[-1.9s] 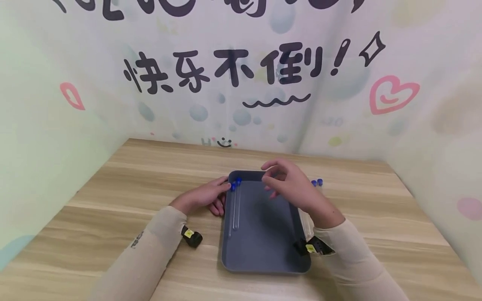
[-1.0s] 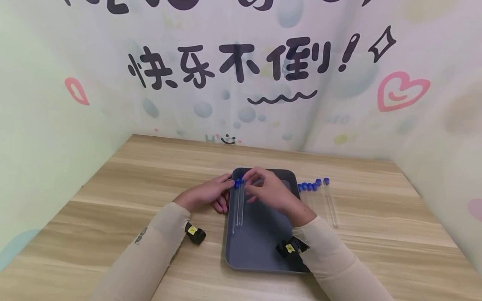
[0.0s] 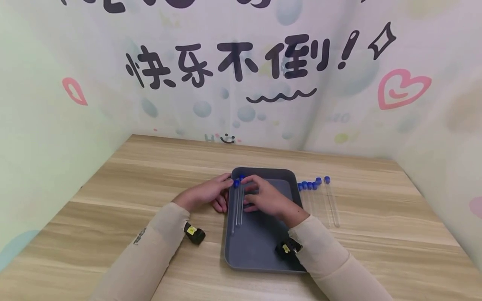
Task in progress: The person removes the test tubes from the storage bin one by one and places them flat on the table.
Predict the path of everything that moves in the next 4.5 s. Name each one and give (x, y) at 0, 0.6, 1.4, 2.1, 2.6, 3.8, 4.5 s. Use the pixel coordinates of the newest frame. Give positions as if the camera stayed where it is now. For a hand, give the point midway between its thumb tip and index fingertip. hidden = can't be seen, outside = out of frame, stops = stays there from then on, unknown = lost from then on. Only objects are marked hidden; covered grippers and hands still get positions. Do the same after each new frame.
clear test tube with blue cap: (240, 201) (239, 202) (238, 206) (245, 205) (247, 202) (249, 195) (250, 190)
right hand: (242, 189) (240, 194) (236, 199) (239, 200) (242, 198) (244, 190) (246, 183)

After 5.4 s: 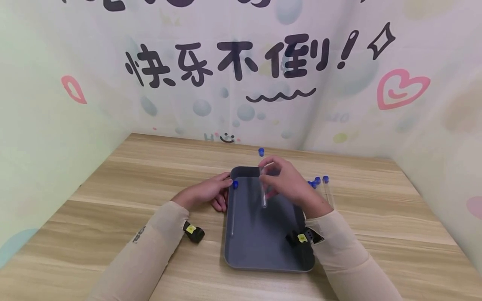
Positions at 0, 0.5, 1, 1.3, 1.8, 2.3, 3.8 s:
clear test tube with blue cap: (263, 178) (269, 173) (288, 173) (307, 175) (327, 178) (332, 186) (336, 199)
right hand: (258, 172) (267, 165) (285, 161) (303, 163) (323, 167) (329, 175) (331, 188)

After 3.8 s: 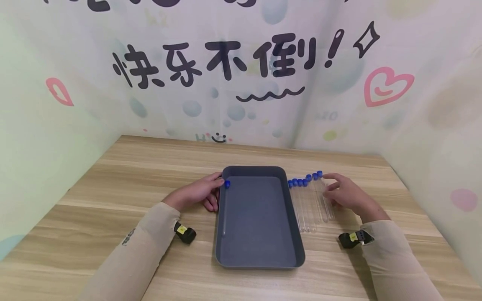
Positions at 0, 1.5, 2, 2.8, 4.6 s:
right hand: (321, 185) (310, 172) (295, 173) (255, 171) (226, 199)

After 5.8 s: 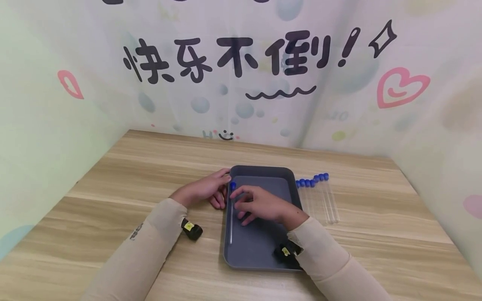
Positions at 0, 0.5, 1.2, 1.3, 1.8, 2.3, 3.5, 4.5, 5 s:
clear test tube with blue cap: (232, 213) (232, 212) (232, 211) (233, 209) (235, 208) (239, 203) (242, 188) (253, 178) (258, 174)
right hand: (232, 202) (231, 202) (231, 199) (231, 198) (232, 196) (234, 195) (240, 180) (250, 168) (256, 164)

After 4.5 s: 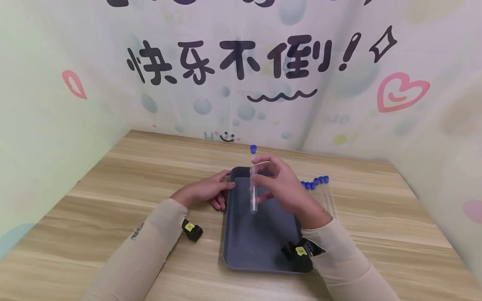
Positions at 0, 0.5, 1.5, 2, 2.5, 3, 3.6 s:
clear test tube with blue cap: (254, 180) (259, 176) (302, 176) (321, 182) (331, 182) (336, 186) hidden
right hand: (251, 169) (257, 165) (298, 166) (317, 173) (327, 173) (334, 178) unknown

